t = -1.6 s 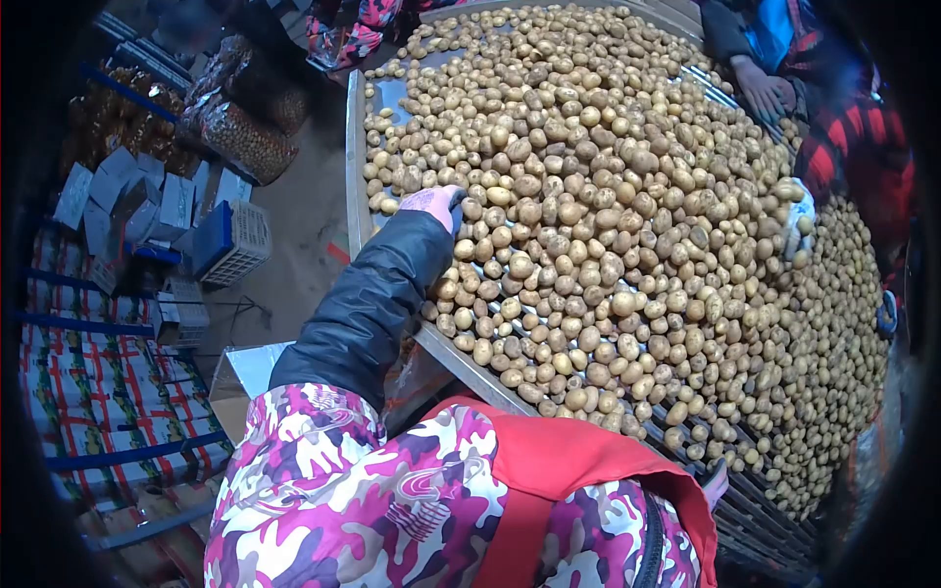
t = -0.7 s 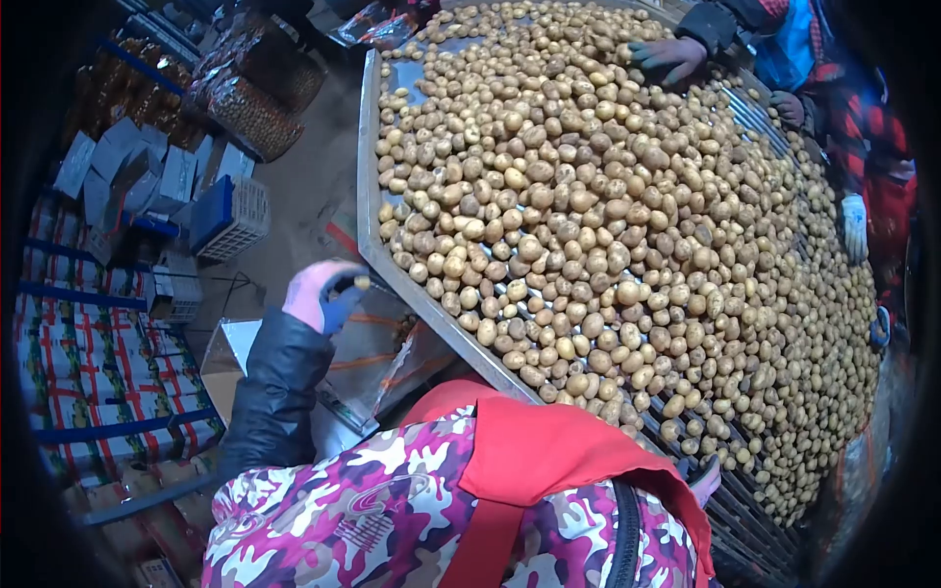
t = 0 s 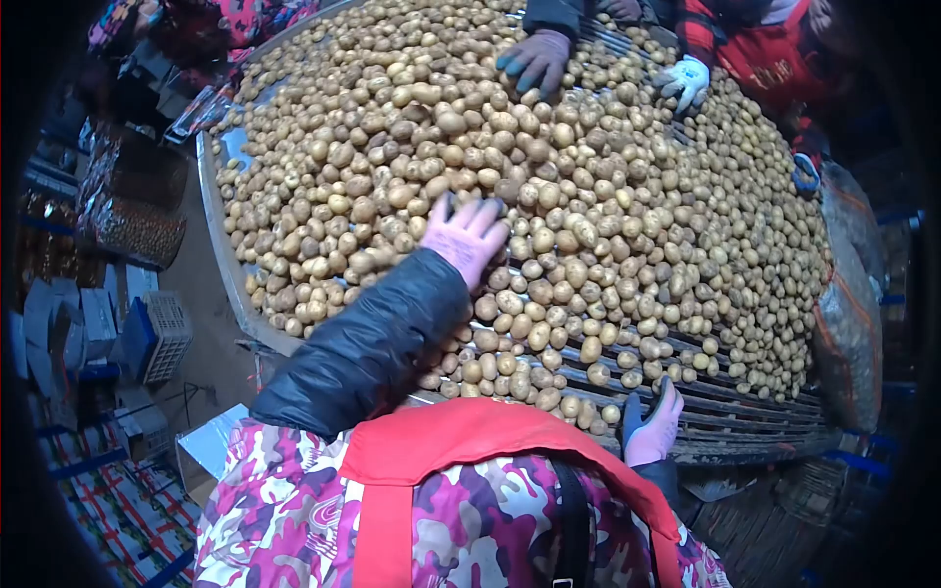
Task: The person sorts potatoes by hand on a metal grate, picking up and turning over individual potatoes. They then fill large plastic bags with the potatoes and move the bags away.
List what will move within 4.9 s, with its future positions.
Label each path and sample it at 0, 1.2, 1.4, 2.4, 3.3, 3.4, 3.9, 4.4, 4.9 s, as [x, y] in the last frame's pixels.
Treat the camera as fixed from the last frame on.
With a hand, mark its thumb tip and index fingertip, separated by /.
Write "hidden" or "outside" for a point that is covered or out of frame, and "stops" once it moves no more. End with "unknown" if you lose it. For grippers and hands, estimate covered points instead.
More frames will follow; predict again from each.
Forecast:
left hand: [484, 247]/[503, 224] [646, 322]/[670, 294] [574, 296]/[598, 266] [490, 310]/[477, 291] [495, 309]/[476, 295] [496, 304]/[476, 291] [503, 319]/[486, 291] [331, 381]/[309, 374] [543, 369]/[558, 333]
right hand: [635, 401]/[669, 378] [631, 400]/[663, 375] [631, 401]/[663, 376] [620, 408]/[648, 377] [621, 391]/[635, 369] [623, 390]/[635, 369] [624, 387]/[636, 369] [626, 383]/[637, 367] [626, 391]/[638, 376]

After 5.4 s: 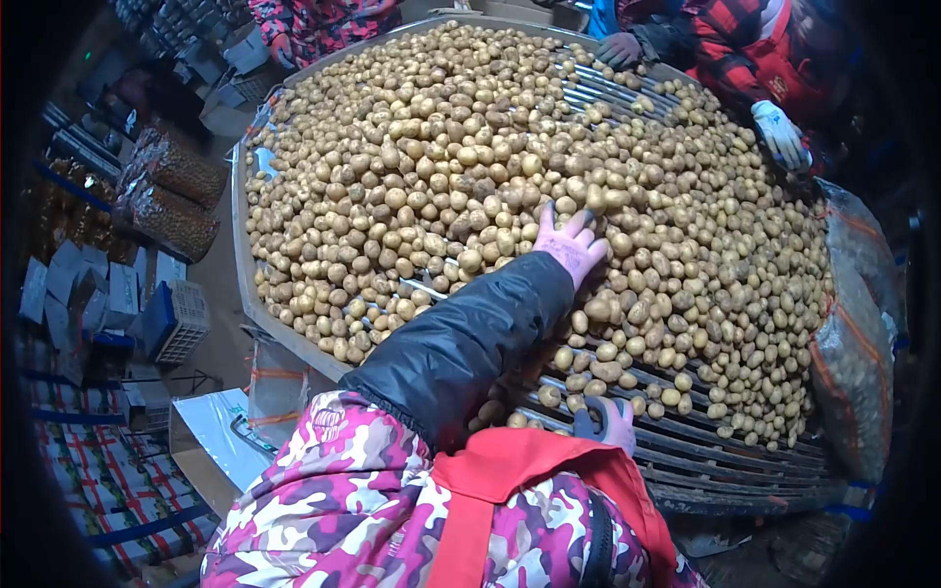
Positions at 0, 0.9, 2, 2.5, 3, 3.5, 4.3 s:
small yellow potato: hidden hidden [238, 324] [288, 316] [308, 296] stops
left hand: [585, 263]/[603, 241] [400, 148]/[408, 138] [246, 330]/[232, 313] [300, 316]/[276, 296] [318, 300]/[301, 282] stops
right hand: [579, 414]/[593, 402] [584, 412]/[594, 406] [586, 406]/[594, 399] [590, 430]/[620, 392] [609, 378]/[661, 331] [485, 278]/[543, 209] [378, 255]/[391, 196]

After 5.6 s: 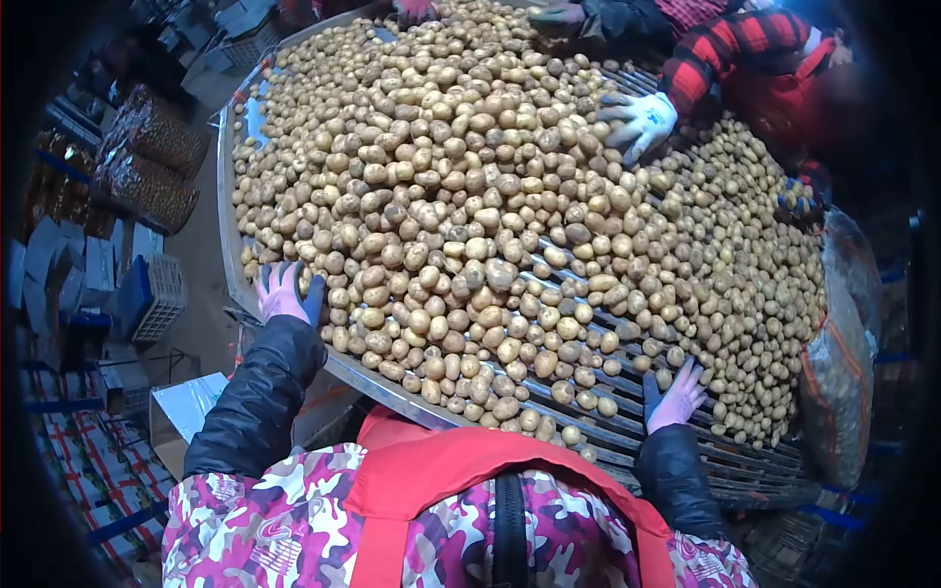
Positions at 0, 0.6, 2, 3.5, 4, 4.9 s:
right hand: [645, 382]/[693, 360] [604, 284]/[645, 244] [356, 265]/[356, 214] [403, 86]/[391, 81] [376, 94]/[383, 76] [658, 339]/[676, 316]

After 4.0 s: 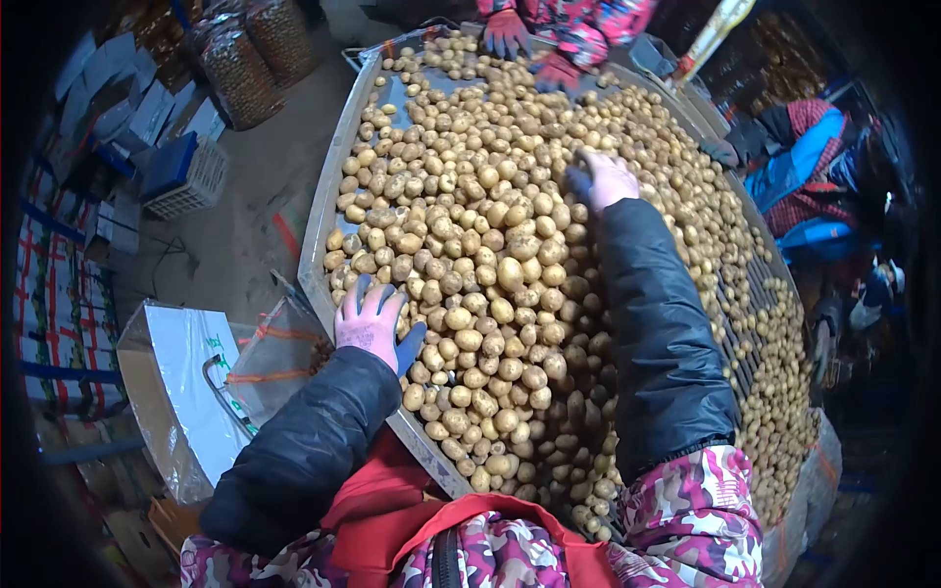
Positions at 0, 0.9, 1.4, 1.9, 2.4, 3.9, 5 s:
right hand: [570, 169]/[581, 152] [683, 510]/[703, 498] [692, 578]/[689, 586] [694, 566]/[689, 567] [710, 485]/[709, 491] [570, 468]/[595, 435] [611, 468]/[660, 441]

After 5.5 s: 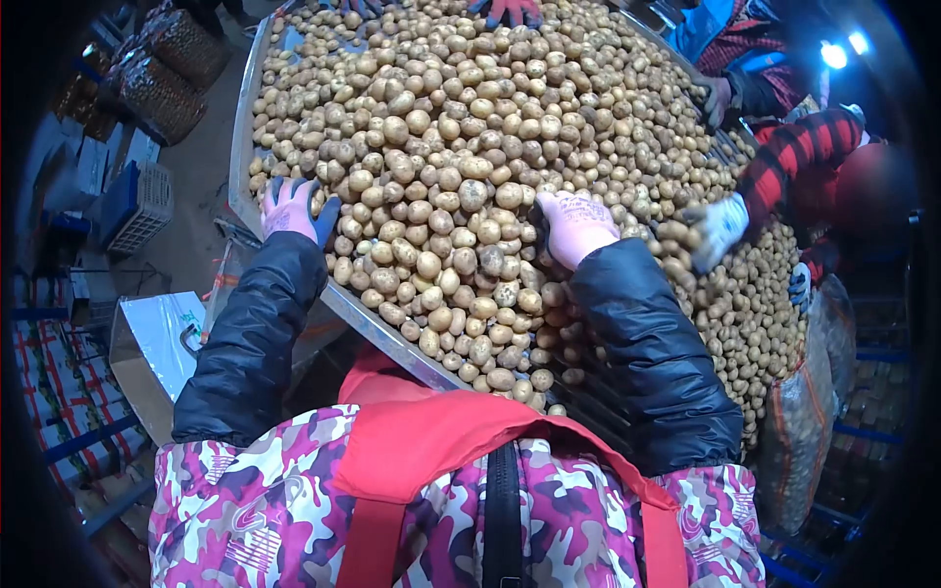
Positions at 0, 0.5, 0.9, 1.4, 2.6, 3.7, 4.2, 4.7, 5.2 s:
small yellow potato: [319, 200] [319, 200] [318, 202] [318, 200] [318, 201] hidden [318, 202] [312, 204] [335, 324]
small brownish potato: hidden [583, 251] [591, 277] [582, 287] hidden hidden hidden hidden hidden
oval pale potato: hidden hidden hidden hidden hidden hidden hidden [520, 228] [595, 272]
right hand: [558, 230]/[548, 209] [592, 253]/[584, 237] [612, 281]/[591, 258] [599, 285]/[578, 265] [558, 307]/[551, 294] [598, 254]/[626, 225] [475, 232]/[494, 217] [524, 233]/[516, 216] [577, 257]/[573, 242]

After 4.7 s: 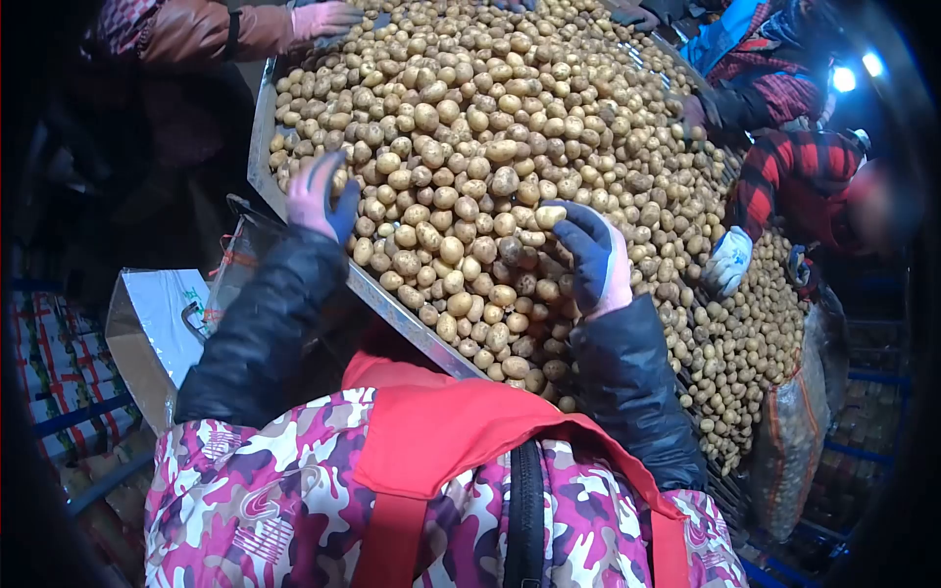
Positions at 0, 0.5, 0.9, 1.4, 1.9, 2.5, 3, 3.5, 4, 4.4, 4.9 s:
small yellow potato: [340, 181] [357, 301] hidden hidden hidden hidden hidden hidden hidden hidden hidden
oval pale potato: [550, 216] [614, 264] hidden hidden hidden hidden hidden hidden hidden hidden hidden
left hand: [356, 184]/[343, 155] [360, 258]/[382, 251] [246, 258]/[244, 251] [378, 222]/[359, 183] [389, 229]/[368, 193] stops
right hand: [555, 221]/[546, 205] [598, 249]/[595, 235] [548, 270]/[561, 257] [631, 422]/[681, 396] [557, 348]/[595, 300] [499, 169]/[506, 110] [447, 84]/[469, 45] [482, 70]/[498, 40] [433, 218]/[424, 177] [385, 113]/[377, 87] [503, 48]/[502, 33]

